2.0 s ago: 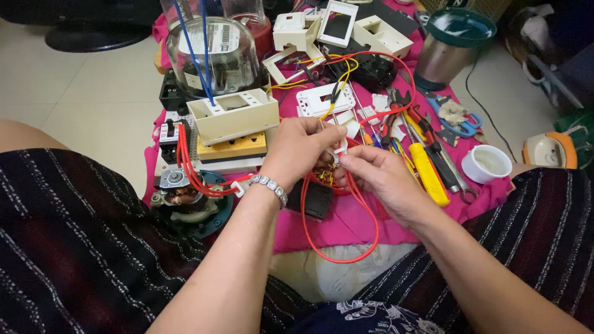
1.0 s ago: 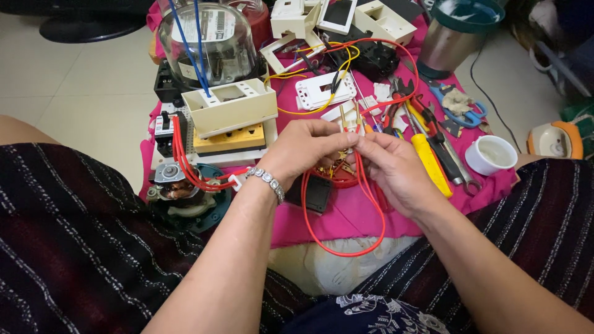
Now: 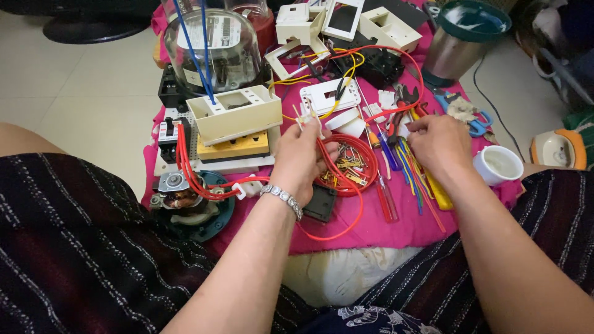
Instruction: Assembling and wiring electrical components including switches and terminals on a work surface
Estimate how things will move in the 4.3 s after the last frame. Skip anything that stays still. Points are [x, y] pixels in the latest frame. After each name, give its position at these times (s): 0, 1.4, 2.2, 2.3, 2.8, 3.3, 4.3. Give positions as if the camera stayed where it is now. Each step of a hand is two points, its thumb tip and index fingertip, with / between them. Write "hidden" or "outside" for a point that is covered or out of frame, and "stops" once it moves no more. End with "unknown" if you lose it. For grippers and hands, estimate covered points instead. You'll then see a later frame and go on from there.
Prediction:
white two-pin plug body with red wires: [309, 122] [336, 130] [344, 126] [346, 127] [357, 122] [367, 128] [370, 126]
white plug cover: [404, 128] [414, 102] [352, 128] [352, 130] [358, 121] [368, 127] [371, 126]
left hand: [312, 121]/[315, 125] [346, 143]/[346, 133] [341, 138]/[342, 126] [345, 140]/[351, 123] [365, 134]/[360, 118] [375, 140]/[367, 119] [376, 145]/[366, 109]
right hand: [412, 136]/[409, 131] [419, 117]/[405, 110] [361, 139]/[364, 118] [360, 141]/[363, 120] [363, 139]/[363, 122] [378, 120]/[376, 110] [376, 118]/[375, 105]

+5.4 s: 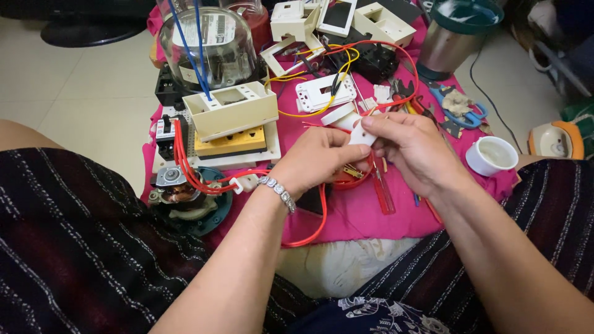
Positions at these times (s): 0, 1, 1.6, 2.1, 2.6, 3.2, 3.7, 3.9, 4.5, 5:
white two-pin plug body with red wires: [363, 135] [363, 135] [359, 122] [363, 131] [325, 121] stops
white plug cover: [363, 134] [363, 133] [360, 121] [363, 130] [325, 120] stops
left hand: [371, 151]/[361, 164] [351, 146]/[356, 138] [363, 139]/[357, 109] [362, 144]/[357, 127] [327, 126]/[318, 128] [323, 136]/[314, 135] stops
right hand: [366, 119]/[363, 124] [368, 112]/[365, 127] [375, 121]/[370, 106] [377, 106]/[372, 128] [371, 134]/[372, 138] [380, 153]/[380, 146] [371, 163]/[370, 152] [374, 163]/[374, 152] [381, 158]/[356, 156] [385, 155]/[360, 166]

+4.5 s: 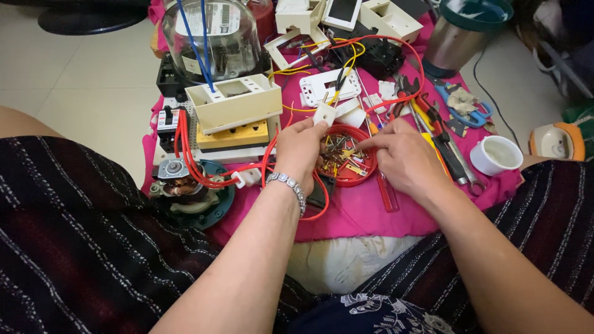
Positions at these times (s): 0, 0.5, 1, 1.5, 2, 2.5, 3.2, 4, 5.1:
white two-pin plug body with red wires: [324, 116] [326, 115] [327, 115] [326, 115] [325, 116] [325, 116] [328, 116] [350, 124] [337, 115]
white plug cover: [324, 115] [326, 114] [327, 114] [326, 115] [325, 115] [325, 115] [328, 116] [350, 124] [337, 115]
small metal screw: hidden hidden hidden hidden hidden hidden [350, 146] [351, 129] [337, 117]
left hand: [325, 127]/[315, 126] [326, 126]/[316, 126] [326, 126]/[315, 125] [327, 127]/[316, 126] [325, 126]/[315, 126] [324, 127]/[314, 127] [328, 126]/[317, 127] [352, 136]/[343, 132] [336, 127]/[328, 124]
right hand: [385, 152]/[360, 150] [390, 150]/[364, 160] [393, 152]/[366, 162] [372, 163]/[346, 171] [379, 157]/[354, 164] [354, 170]/[346, 166] [356, 154]/[353, 147] [358, 131]/[353, 124] [380, 126]/[386, 111]

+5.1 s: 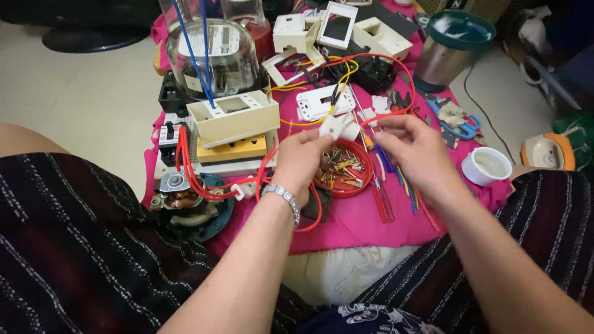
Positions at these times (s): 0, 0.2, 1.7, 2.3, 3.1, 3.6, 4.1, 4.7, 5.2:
white two-pin plug body with red wires: [331, 128] [324, 123] [315, 122] [316, 121] [319, 117] stops
white plug cover: [331, 128] [324, 123] [316, 122] [317, 122] [320, 118] stops
long screwdriver with red handle: [376, 179] [376, 179] [402, 190] [403, 187] [397, 188] stops
small metal screw: [331, 130] [324, 124] [316, 124] [318, 123] hidden hidden hidden hidden hidden
left hand: [331, 139]/[323, 137] [324, 134]/[315, 132] [313, 130]/[309, 124] [314, 131]/[309, 125] [316, 128]/[309, 117] [318, 127]/[312, 114] [314, 128]/[311, 114] stops
right hand: [373, 138]/[379, 124] [395, 162]/[394, 148] [403, 203]/[391, 181] [408, 203]/[395, 181] [407, 203]/[403, 197] [405, 207]/[408, 202] [411, 207]/[413, 202] [411, 206]/[406, 204] [414, 203]/[409, 203]

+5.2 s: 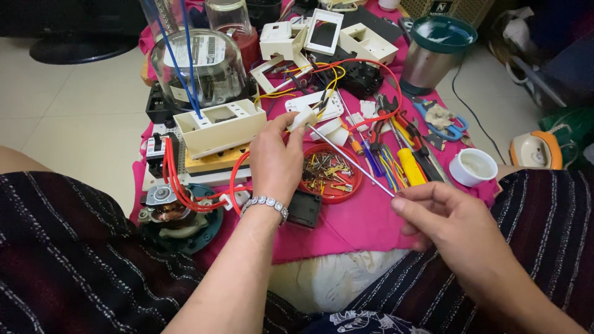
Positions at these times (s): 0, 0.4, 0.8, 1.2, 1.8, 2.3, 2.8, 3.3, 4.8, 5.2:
left hand: [299, 130]/[294, 118] [299, 130]/[295, 117] [300, 128]/[296, 115] [298, 127]/[294, 114] [300, 128]/[296, 114] [301, 127]/[298, 113] [299, 128]/[297, 113] [302, 127]/[300, 113] [305, 129]/[303, 113] [306, 129]/[306, 113]
right hand: [400, 205]/[395, 205] [396, 211]/[390, 203] [408, 191]/[389, 217] [402, 197]/[381, 214] [406, 194]/[376, 208] [398, 204]/[381, 220] [399, 206]/[390, 211] [397, 209]/[391, 204] [393, 212]/[387, 204] [390, 215]/[380, 198]

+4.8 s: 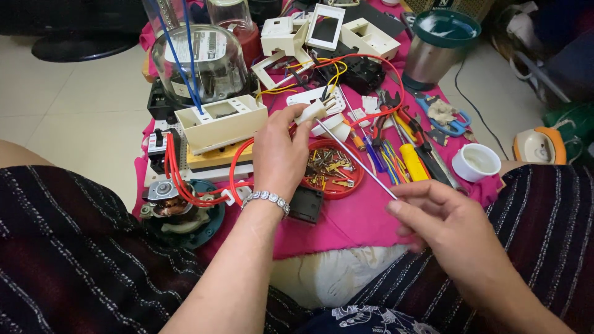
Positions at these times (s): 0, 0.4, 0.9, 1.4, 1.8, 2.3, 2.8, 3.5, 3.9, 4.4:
white two-pin plug body with red wires: [312, 113] [313, 113] [315, 114] [315, 113] [315, 113] [311, 115] [315, 115] [316, 118] [316, 111] [346, 128]
white plug cover: [314, 114] [315, 114] [316, 115] [317, 114] [317, 114] [313, 116] [317, 116] [318, 119] [316, 111] [346, 128]
long screwdriver with red handle: [387, 190] [384, 195] [390, 196] [392, 196] [391, 189] [386, 190] [384, 193] [395, 195] [418, 178] [393, 160]
left hand: [307, 124]/[305, 108] [308, 125]/[308, 108] [311, 125]/[309, 110] [311, 124]/[309, 109] [311, 124]/[308, 109] [311, 130]/[306, 114] [314, 130]/[309, 111] [315, 132]/[312, 116] [316, 118]/[318, 118] [339, 141]/[332, 126]
right hand: [396, 208]/[389, 200] [393, 211]/[383, 195] [398, 214]/[383, 193] [415, 195]/[403, 210] [406, 199]/[392, 191] [403, 201]/[384, 188] [399, 207]/[376, 188] [412, 196]/[377, 181] [423, 190]/[418, 169] [372, 172]/[374, 152]

